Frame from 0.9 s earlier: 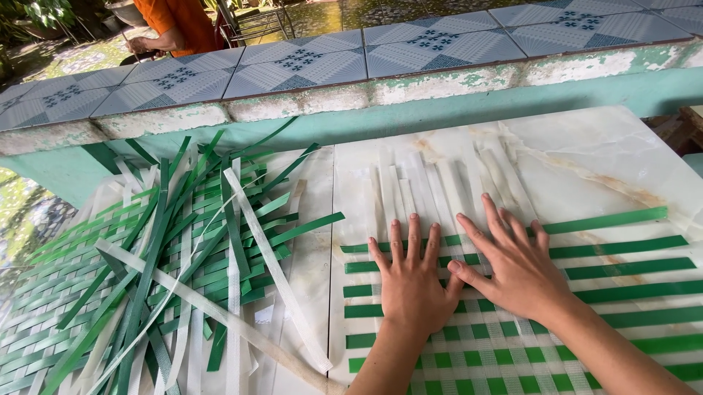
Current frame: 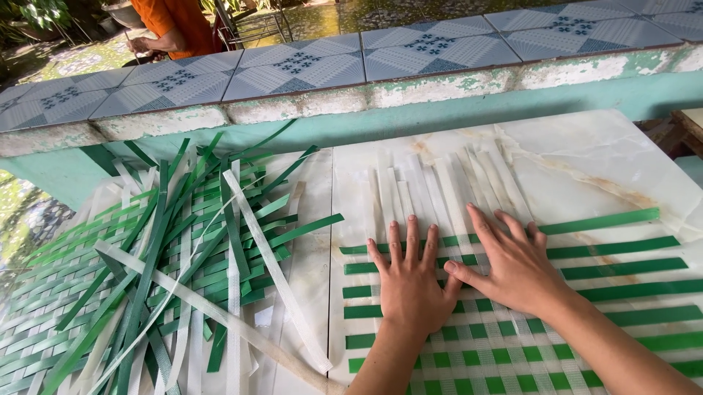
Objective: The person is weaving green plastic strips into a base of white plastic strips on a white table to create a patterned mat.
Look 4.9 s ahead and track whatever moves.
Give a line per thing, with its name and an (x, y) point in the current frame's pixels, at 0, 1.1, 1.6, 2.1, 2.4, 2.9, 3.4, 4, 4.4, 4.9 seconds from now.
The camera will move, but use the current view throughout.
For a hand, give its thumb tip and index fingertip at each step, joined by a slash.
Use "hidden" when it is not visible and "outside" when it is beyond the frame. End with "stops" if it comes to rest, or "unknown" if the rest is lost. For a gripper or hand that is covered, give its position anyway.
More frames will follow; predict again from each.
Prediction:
white plastic strip: (492, 184) (476, 173) (474, 173) (471, 177) (473, 175) (471, 176) (471, 178) stops
right hand: (449, 268)/(470, 205) (438, 230)/(468, 165) (445, 225)/(472, 166) (445, 225)/(467, 166) (448, 225)/(468, 171) (447, 228)/(466, 178) (447, 224)/(472, 172) stops

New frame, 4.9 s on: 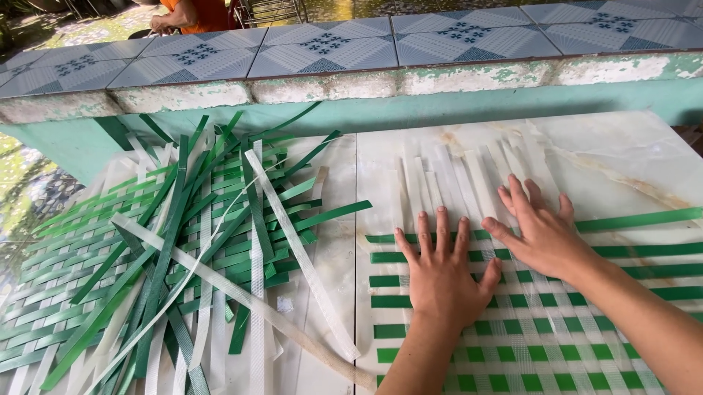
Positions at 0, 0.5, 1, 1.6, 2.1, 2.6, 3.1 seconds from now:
right hand: (488, 217)/(514, 166) (488, 217)/(513, 169) (483, 225)/(506, 175) (479, 227)/(496, 185) (478, 227)/(499, 180) (482, 226)/(502, 179) (491, 218)/(514, 166)

